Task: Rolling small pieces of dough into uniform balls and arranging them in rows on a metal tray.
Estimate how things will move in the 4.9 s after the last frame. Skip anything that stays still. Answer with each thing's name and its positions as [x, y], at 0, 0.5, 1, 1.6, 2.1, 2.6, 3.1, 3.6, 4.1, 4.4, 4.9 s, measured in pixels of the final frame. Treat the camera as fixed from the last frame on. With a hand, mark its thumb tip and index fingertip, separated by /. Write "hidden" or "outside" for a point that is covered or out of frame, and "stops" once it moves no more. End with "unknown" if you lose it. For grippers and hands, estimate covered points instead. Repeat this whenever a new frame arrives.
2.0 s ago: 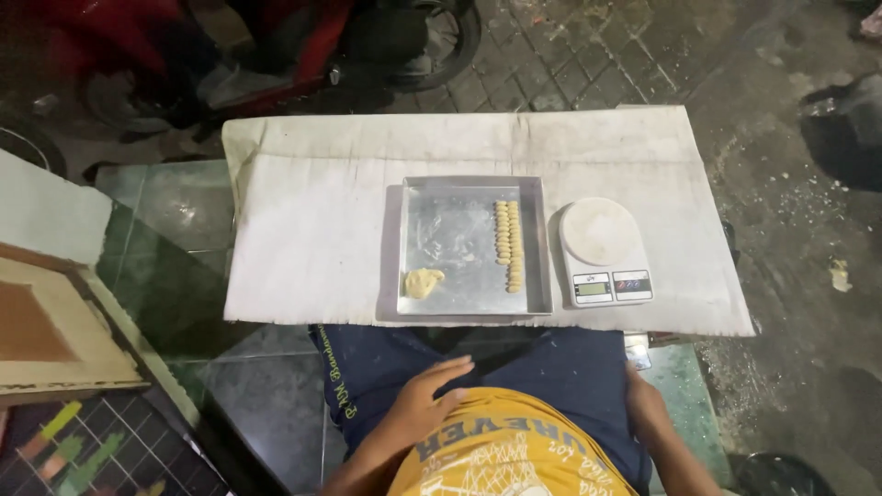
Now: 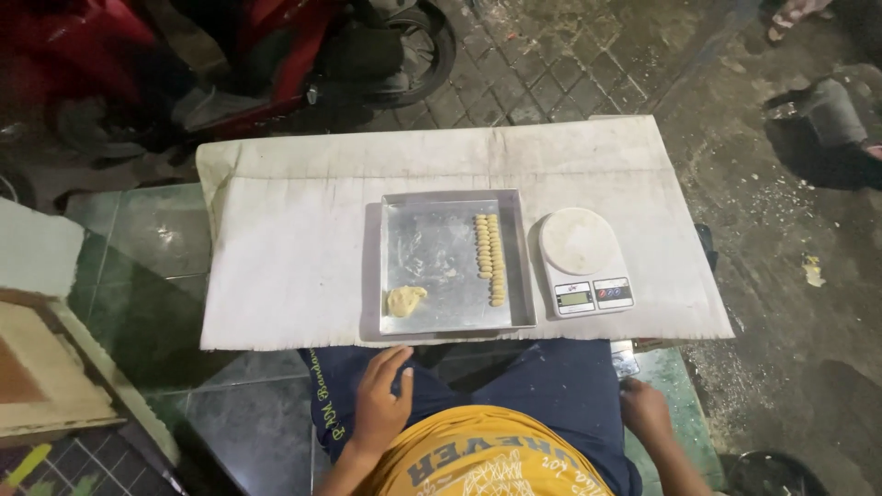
black smartphone: [624, 360] [624, 360] [624, 360] [624, 360] [624, 360] [624, 360] [663, 365] [702, 370] [704, 393] [627, 405] [620, 381]
left hand: [411, 369]/[412, 349] [522, 398]/[529, 355] [455, 375]/[457, 360] [458, 371]/[453, 355] stops
right hand: [621, 396]/[615, 390] [529, 365]/[482, 372] [690, 360]/[671, 360] [675, 413]/[652, 403] [683, 419]/[658, 408] [694, 417]/[669, 406] [708, 412]/[679, 411] [714, 362]/[702, 382] [688, 405]/[685, 400] [614, 452]/[600, 441] [620, 394]/[613, 391]

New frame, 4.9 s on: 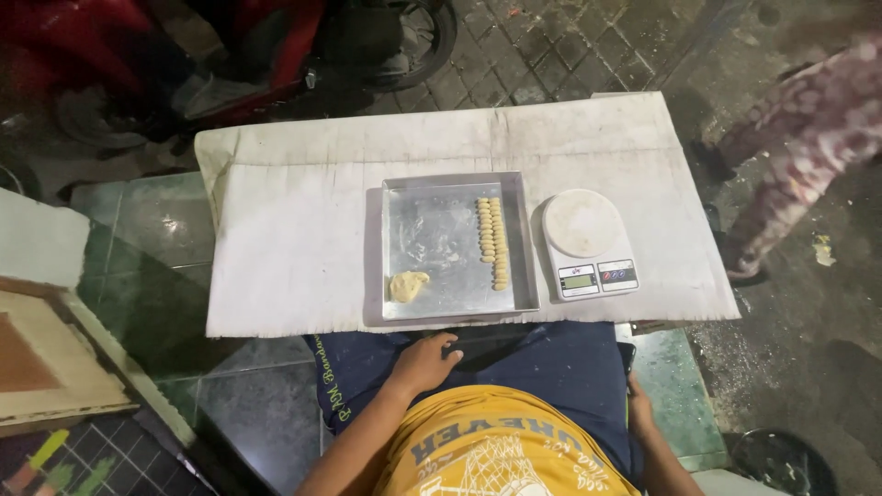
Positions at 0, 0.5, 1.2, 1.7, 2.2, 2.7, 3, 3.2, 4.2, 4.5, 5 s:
black smartphone: [626, 362] [651, 367] [723, 356] [716, 372] [706, 369] [709, 365] [707, 364] [709, 362] [701, 358] [692, 358] [633, 367]
right hand: [626, 375]/[619, 372] [673, 365]/[643, 356] [777, 375]/[719, 335] [697, 375]/[690, 360] [752, 378]/[703, 353] [730, 360]/[696, 350] [729, 362]/[694, 350] [740, 361]/[697, 346] [713, 361]/[688, 346] [680, 379]/[669, 349] [626, 378]/[619, 378]

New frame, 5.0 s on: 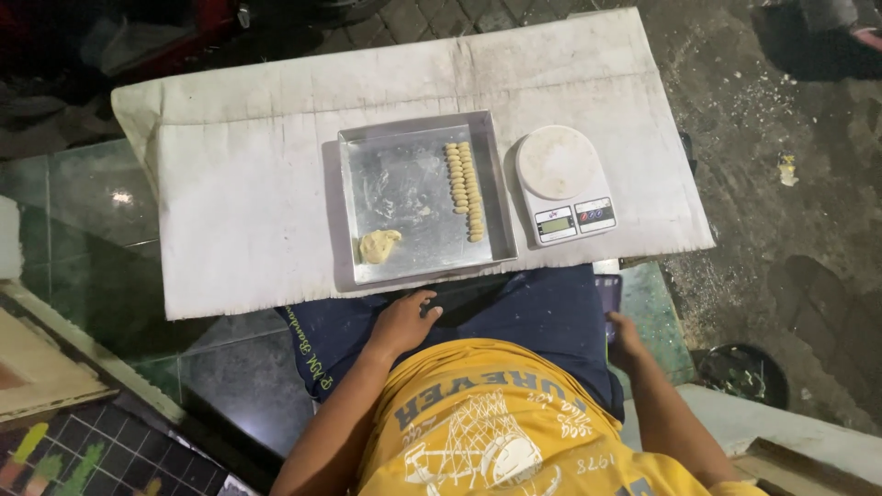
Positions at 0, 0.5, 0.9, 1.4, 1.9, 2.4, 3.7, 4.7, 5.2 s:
black smartphone: [608, 303] [608, 297] [613, 293] [618, 282] [615, 279] [635, 290] [616, 289] stops
right hand: [601, 314]/[595, 314] [591, 290]/[600, 294] [603, 283]/[613, 285] [602, 294]/[619, 276] [635, 266]/[620, 274] [658, 295]/[641, 286] [622, 321]/[624, 278] [639, 289]/[625, 277] [609, 305]/[614, 285]

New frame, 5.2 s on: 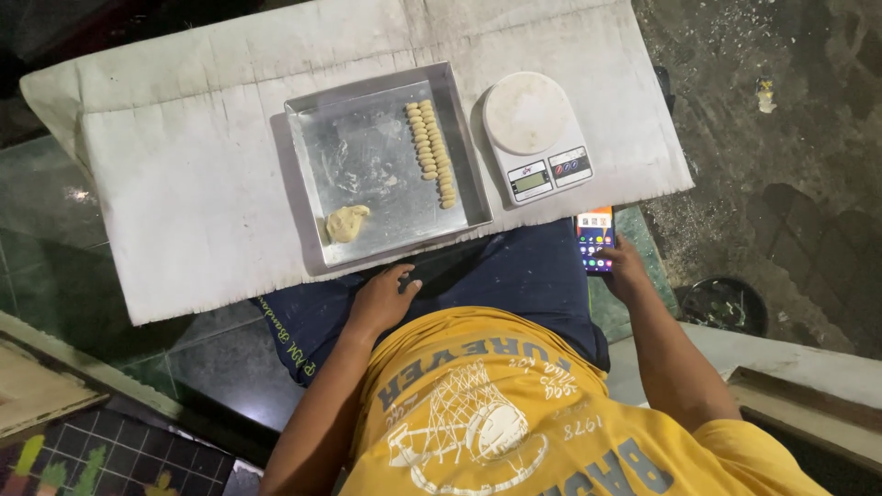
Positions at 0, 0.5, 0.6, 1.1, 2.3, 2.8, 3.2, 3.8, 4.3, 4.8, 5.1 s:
right hand: [591, 256]/[596, 235] [582, 250]/[595, 238] [585, 248]/[597, 239] [629, 235]/[604, 233] [606, 248]/[600, 239] [609, 266]/[600, 240] [616, 262]/[599, 239] [612, 269]/[595, 242] [614, 261]/[597, 237] stops

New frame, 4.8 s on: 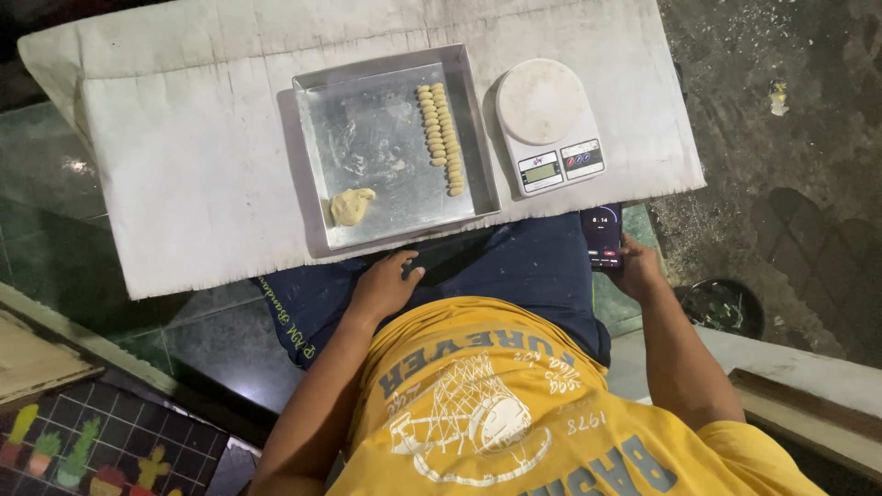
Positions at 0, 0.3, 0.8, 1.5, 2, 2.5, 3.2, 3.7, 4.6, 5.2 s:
black smartphone: [602, 237] [602, 236] [602, 237] [603, 238] [603, 235] [608, 231] [609, 243] [618, 236] [621, 200] hidden
left hand: [417, 271]/[414, 256] [417, 271]/[415, 256] [418, 271]/[414, 256] [416, 271]/[414, 256] [418, 272]/[414, 257] [416, 271]/[413, 257] [543, 255]/[545, 246] [597, 203]/[596, 195] [602, 179]/[599, 191] [602, 196]/[597, 206]
right hand: [620, 251]/[603, 226] [620, 250]/[602, 229] [622, 251]/[604, 231] [624, 235]/[605, 226] [621, 237]/[605, 231] [621, 238]/[610, 230] [624, 252]/[616, 243] [638, 231]/[627, 219] [661, 171]/[644, 164] [659, 174]/[637, 168]

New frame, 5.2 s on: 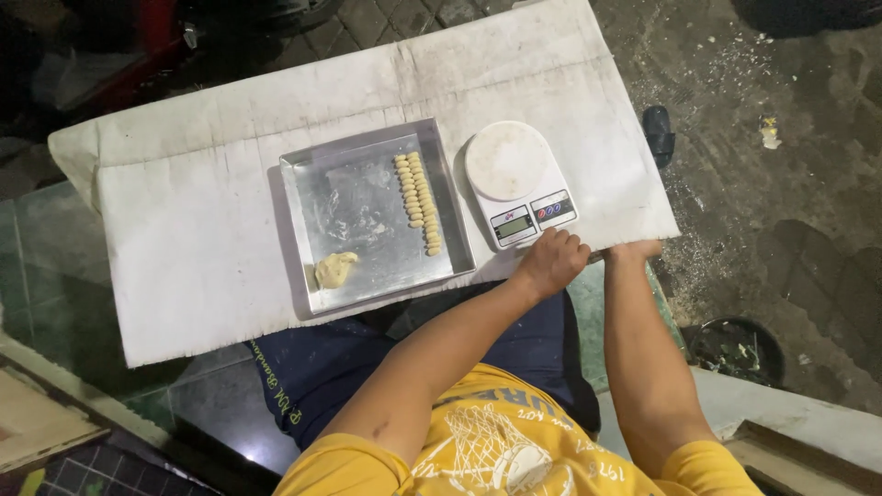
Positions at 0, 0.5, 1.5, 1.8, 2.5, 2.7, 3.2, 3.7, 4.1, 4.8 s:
large lump of yellow dough: [335, 270] [335, 270] [335, 270] [341, 264] [321, 250] [358, 285] [355, 296] [340, 276] [344, 266] [343, 269]
small piece of dough: hidden hidden hidden hidden hidden hidden hidden [419, 253] [469, 251] [509, 180]
left hand: [579, 249]/[575, 259] [513, 339]/[516, 326] [378, 298]/[382, 286] [345, 269]/[344, 251] [317, 251]/[322, 234] [345, 259]/[352, 254] [375, 291]/[368, 276] [355, 275]/[349, 259] [350, 271]/[344, 258] [351, 269]/[345, 257]
right hand: [638, 223]/[618, 217] [560, 287]/[563, 276] [419, 264]/[407, 255] [381, 271]/[371, 259] [374, 276]/[366, 249] [362, 273]/[357, 255] [377, 290]/[370, 285] [414, 250]/[411, 247] [474, 244]/[466, 246] [505, 181]/[508, 171]

